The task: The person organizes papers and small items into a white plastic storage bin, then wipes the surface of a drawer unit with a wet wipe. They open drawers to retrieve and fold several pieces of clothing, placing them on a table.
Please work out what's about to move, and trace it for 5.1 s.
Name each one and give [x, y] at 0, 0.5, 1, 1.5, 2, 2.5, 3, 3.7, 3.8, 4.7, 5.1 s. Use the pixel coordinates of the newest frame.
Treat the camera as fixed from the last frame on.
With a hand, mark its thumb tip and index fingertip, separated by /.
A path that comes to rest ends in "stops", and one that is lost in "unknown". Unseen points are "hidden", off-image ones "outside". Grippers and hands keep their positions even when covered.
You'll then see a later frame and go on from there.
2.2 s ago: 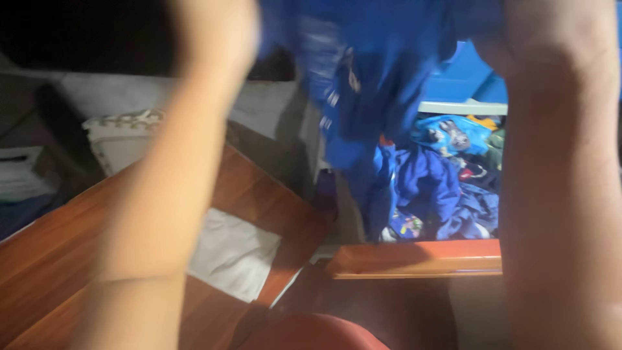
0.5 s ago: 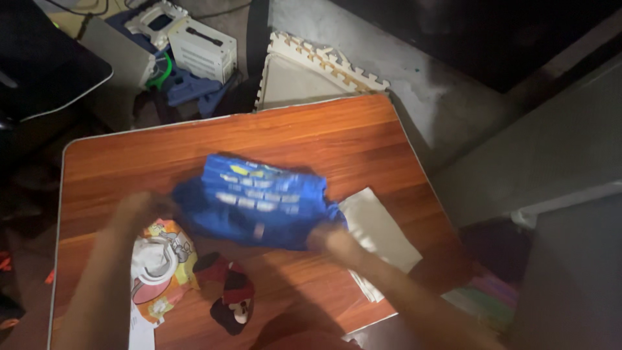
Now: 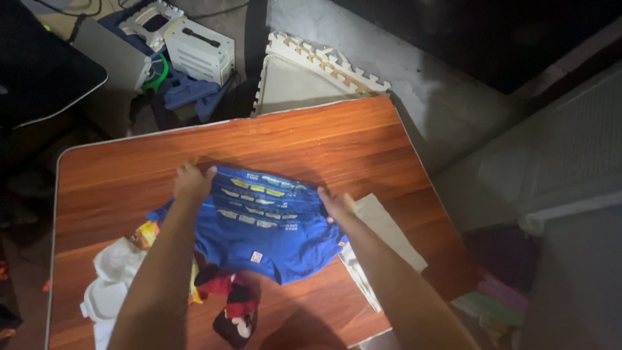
blue T-shirt with train print: [262, 222] [258, 201] [233, 166] [281, 171] stops
blue shirt with pixel character squares: outside outside outside outside outside outside outside outside outside [281, 193] [295, 172]
left hand: [215, 168]/[199, 161] [182, 181]/[183, 176] [264, 98]/[266, 91] [309, 244]/[309, 214] [402, 267]/[415, 237] outside outside outside outside [231, 220]/[248, 199] [246, 197]/[218, 185]
right hand: [319, 190]/[326, 205] [328, 177]/[333, 176] [260, 244]/[264, 218] [348, 287]/[358, 250] [422, 298]/[443, 263] outside outside unknown

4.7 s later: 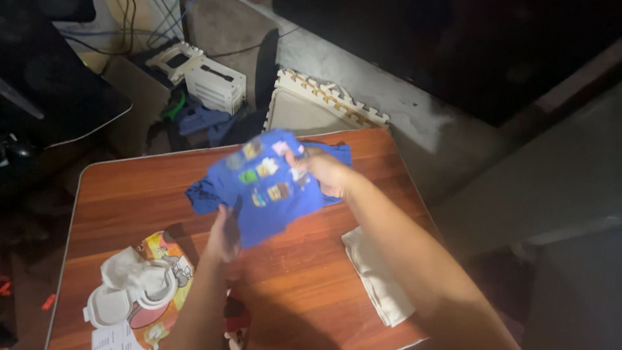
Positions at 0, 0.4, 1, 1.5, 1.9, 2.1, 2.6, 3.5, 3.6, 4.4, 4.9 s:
blue shirt with pixel character squares: [267, 185] [277, 166] stops
periwinkle shirt with fire truck print: outside outside outside outside outside outside outside [533, 297] [508, 289] [328, 223] [196, 211]
left hand: [226, 205]/[243, 194] [240, 190]/[219, 184] [459, 197]/[500, 196] outside outside outside outside [475, 218]/[494, 183] [453, 199]/[464, 168] [265, 112]/[271, 113] [142, 137]/[148, 147]
right hand: [288, 157]/[280, 158] [317, 154]/[332, 143] [469, 244]/[507, 210] outside outside outside outside outside outside [373, 206]/[327, 199] [272, 207]/[251, 204]

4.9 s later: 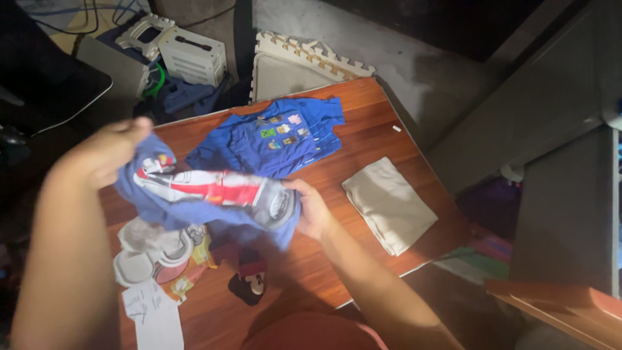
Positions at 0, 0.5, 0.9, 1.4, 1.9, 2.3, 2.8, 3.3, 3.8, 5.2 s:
periwinkle shirt with fire truck print: [214, 194] [256, 136] [274, 69] [276, 135] stops
turquoise cartoon-print garment: outside outside outside outside outside outside outside outside outside [276, 136]
left hand: [147, 126]/[154, 136] [174, 101]/[178, 74] [207, 102]/[203, 90] [248, 137]/[249, 129] [384, 117]/[394, 115] [609, 182]/[607, 162] outside outside outside [302, 161]/[306, 159]
right hand: [289, 182]/[267, 182] [319, 102]/[312, 101] [354, 65]/[347, 66] [337, 136]/[343, 127] [429, 157]/[453, 123] outside outside outside outside [337, 130]/[339, 131]

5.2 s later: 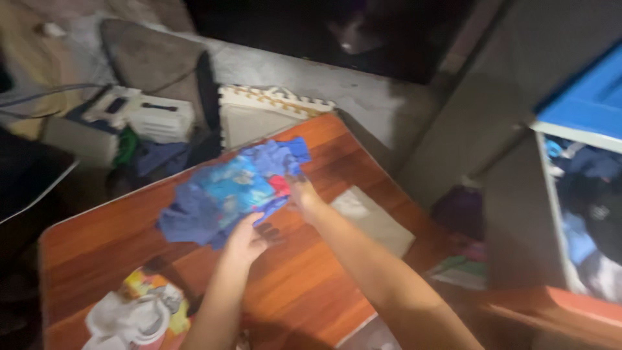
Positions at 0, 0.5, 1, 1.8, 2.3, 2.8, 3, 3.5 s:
black garment with white logo: [593, 204] [593, 204] [600, 225] outside [449, 219] [359, 228] [359, 217] [289, 220]
left hand: [261, 209]/[266, 206] [437, 180]/[463, 181] outside [596, 223]/[597, 223] [439, 220]/[416, 176] [293, 210]/[291, 210] [274, 231]/[309, 237] [260, 246]/[246, 225]
right hand: [287, 173]/[292, 171] [477, 186]/[474, 163] [611, 262]/outside outside [465, 265]/[483, 249] [419, 209]/[396, 204] [390, 202]/[353, 200] [332, 196]/[307, 196]

